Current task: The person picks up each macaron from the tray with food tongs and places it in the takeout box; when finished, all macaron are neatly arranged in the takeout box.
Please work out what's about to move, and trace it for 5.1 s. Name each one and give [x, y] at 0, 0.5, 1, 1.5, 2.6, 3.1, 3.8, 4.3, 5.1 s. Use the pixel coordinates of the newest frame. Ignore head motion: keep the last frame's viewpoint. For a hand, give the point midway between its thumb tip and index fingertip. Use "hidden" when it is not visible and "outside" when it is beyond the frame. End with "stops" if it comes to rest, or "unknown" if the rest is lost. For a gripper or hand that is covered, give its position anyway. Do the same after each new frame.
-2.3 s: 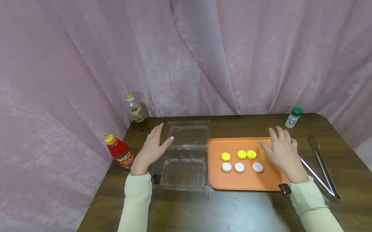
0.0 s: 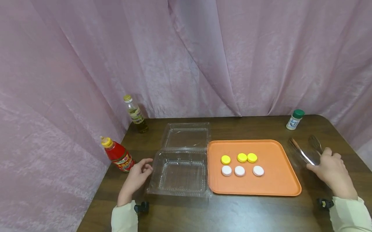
metal food tongs: [321, 161] [327, 159] [303, 159] [291, 164] [287, 164] [284, 163] [258, 154] [236, 155] [210, 158]
yellow macaron: [252, 158] [252, 158] [252, 158] [252, 158] [252, 157] [251, 154] [227, 144] [206, 147] [183, 155]
right hand: [316, 159] [316, 155] [287, 155] [275, 162] [272, 166] [271, 165] [247, 156] [227, 158] [201, 160]

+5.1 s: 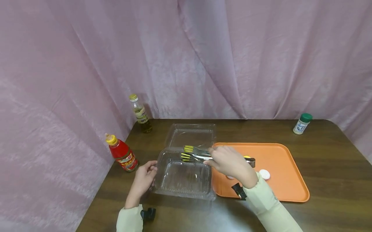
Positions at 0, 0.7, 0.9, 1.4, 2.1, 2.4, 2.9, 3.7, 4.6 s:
metal food tongs: [216, 157] [203, 162] [203, 163] [202, 164] [209, 156] [211, 159] [229, 157] [256, 155] [276, 160]
yellow macaron: [187, 155] [177, 165] stops
right hand: [206, 161] [195, 167] [194, 168] [194, 168] [199, 158] [202, 162] [219, 160] [244, 157] [262, 160]

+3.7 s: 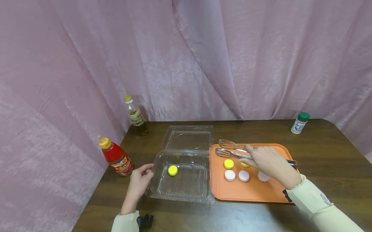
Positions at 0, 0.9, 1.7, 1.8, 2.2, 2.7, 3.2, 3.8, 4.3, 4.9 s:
metal food tongs: [256, 155] [276, 161] [282, 165] [282, 165] [283, 166] [280, 161] [271, 151] [252, 148] [233, 152] [221, 156]
yellow macaron: [245, 164] [245, 164] [245, 164] [245, 164] [245, 161] [241, 158] [232, 148] [212, 146] [197, 153] [187, 159]
right hand: [243, 157] [261, 161] [267, 164] [267, 165] [268, 167] [265, 163] [255, 153] [236, 150] [223, 156] [212, 161]

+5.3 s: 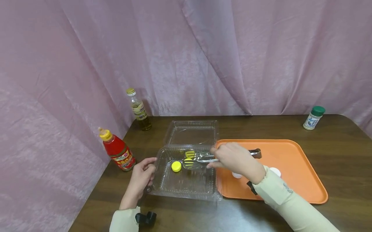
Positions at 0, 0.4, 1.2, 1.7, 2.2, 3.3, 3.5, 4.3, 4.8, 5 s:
metal food tongs: [221, 157] [219, 158] [224, 157] [234, 156] [247, 155] [273, 159] [272, 160] [271, 157] [266, 147] [263, 145]
yellow macaron: [236, 160] [236, 160] [236, 160] [236, 160] [236, 160] [236, 160] [236, 160] [234, 157] [228, 146] [224, 145]
right hand: [211, 163] [209, 166] [214, 163] [222, 162] [233, 158] [258, 160] [256, 161] [255, 160] [248, 149] [246, 148]

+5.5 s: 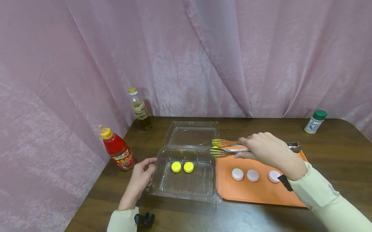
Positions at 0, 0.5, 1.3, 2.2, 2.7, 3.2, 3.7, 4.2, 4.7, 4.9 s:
metal food tongs: [255, 148] [243, 149] [232, 154] [256, 157] [274, 161] [278, 170] [280, 173] [280, 173] stops
yellow macaron: [216, 151] [207, 157] [204, 167] stops
right hand: [238, 153] [229, 158] [221, 165] [237, 160] [255, 164] [256, 172] [259, 177] stops

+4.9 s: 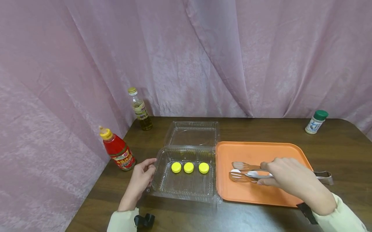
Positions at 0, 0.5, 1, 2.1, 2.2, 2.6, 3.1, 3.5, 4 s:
metal food tongs: [278, 175] [278, 172] [271, 170] [272, 155] [270, 154] [258, 151] [242, 155] [227, 160] [214, 167]
pale pink macaron: [235, 173] [232, 169] [231, 168] [227, 151] [225, 149] [214, 149] [201, 154] [189, 163] [179, 172]
right hand: [259, 178] [258, 177] [252, 174] [255, 160] [254, 157] [243, 157] [229, 162] [213, 166] [204, 175]

